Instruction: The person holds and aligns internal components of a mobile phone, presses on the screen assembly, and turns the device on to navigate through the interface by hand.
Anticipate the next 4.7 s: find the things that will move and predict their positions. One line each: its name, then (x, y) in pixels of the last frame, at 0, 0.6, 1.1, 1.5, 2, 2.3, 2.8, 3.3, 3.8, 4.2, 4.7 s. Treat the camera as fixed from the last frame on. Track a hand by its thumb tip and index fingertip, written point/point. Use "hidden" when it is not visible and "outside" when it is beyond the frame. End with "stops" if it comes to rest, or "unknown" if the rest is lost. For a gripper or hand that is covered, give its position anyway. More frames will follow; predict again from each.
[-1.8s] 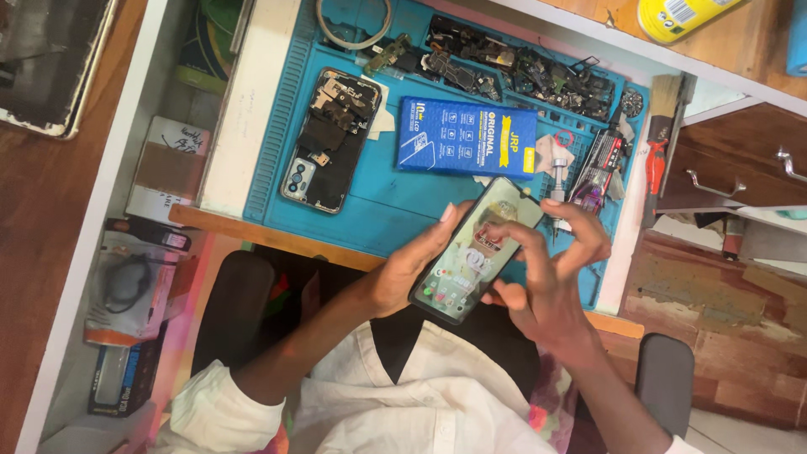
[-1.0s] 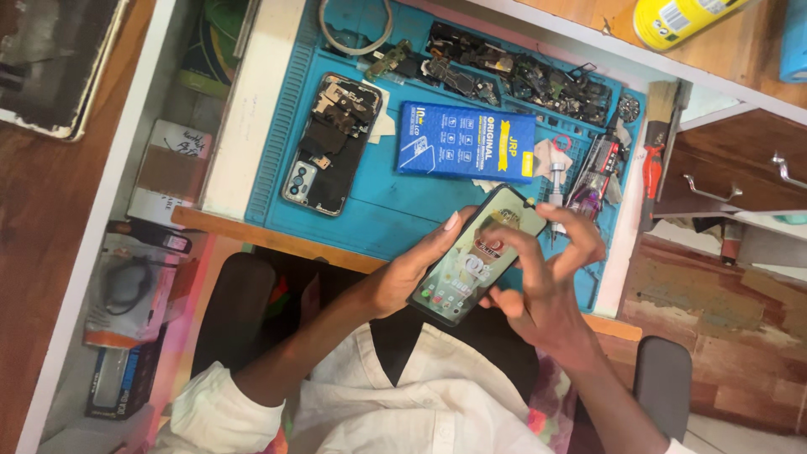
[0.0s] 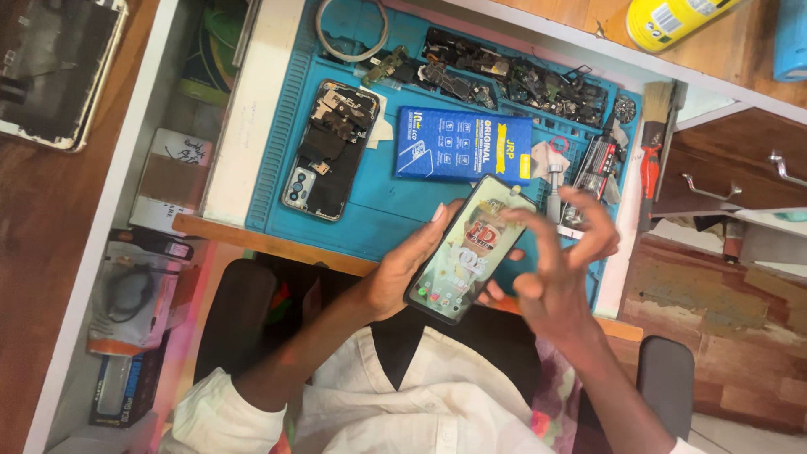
backless smartphone with lit screen: (472, 250) (459, 229) (455, 227) (453, 223) (454, 226) (466, 237) (470, 253) (468, 252) (466, 254) (464, 250) (459, 243)
left hand: (437, 207)/(498, 206) (415, 193)/(473, 185) (412, 184)/(476, 179) (407, 180)/(473, 178) (411, 184)/(478, 182) (416, 187)/(483, 192) (429, 197)/(489, 209) (427, 197)/(497, 211) (431, 200)/(501, 214) (424, 193)/(495, 205) (417, 190)/(487, 197)
right hand: (528, 283)/(516, 219) (507, 286)/(485, 235) (481, 322)/(461, 254) (498, 317)/(475, 265) (477, 324)/(456, 258) (461, 336)/(443, 267) (458, 345)/(447, 277) (473, 278)/(491, 234) (492, 269)/(509, 217) (519, 277)/(514, 219) (514, 273)/(513, 214)

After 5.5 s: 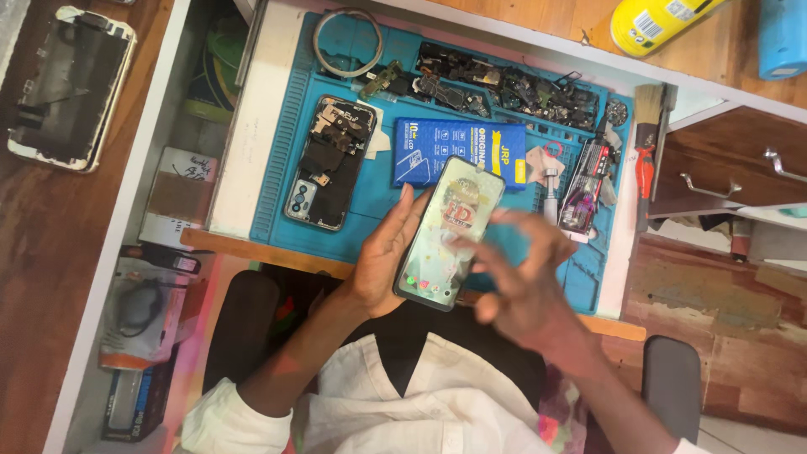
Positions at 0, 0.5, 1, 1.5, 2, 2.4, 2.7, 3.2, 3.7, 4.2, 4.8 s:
backless smartphone with lit screen: (449, 235) (443, 228) (455, 242) (458, 249) (459, 255) (454, 244) (449, 237) (450, 232) stops
left hand: (401, 188)/(471, 191) (394, 180)/(466, 177) (412, 191)/(478, 192) (418, 196)/(483, 204) (420, 199)/(489, 208) (412, 191)/(483, 195) (404, 185)/(473, 187) (403, 187)/(471, 188) (401, 183)/(468, 182) (398, 183)/(464, 180) (408, 189)/(470, 177)
right hand: (479, 302)/(458, 249) (456, 359)/(444, 296) (471, 311)/(454, 251) (460, 280)/(463, 237) (456, 297)/(456, 243) (498, 282)/(485, 217) (495, 288)/(479, 225) (463, 298)/(462, 238) (455, 309)/(448, 254) (433, 343)/(416, 279) (519, 271)/(515, 218)

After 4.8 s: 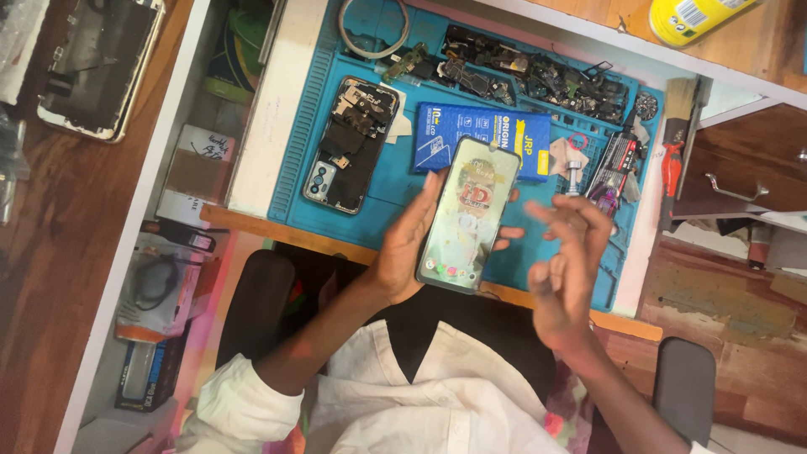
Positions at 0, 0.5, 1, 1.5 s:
backless smartphone with lit screen: (468, 216) (469, 214) (445, 245) (454, 257)
left hand: (429, 175)/(493, 166) (464, 219)/(449, 152) (454, 264)/(496, 187) (481, 294)/(496, 165)
right hand: (540, 265)/(537, 210) (530, 249)/(493, 222) (508, 227)/(538, 183) (484, 244)/(509, 181)

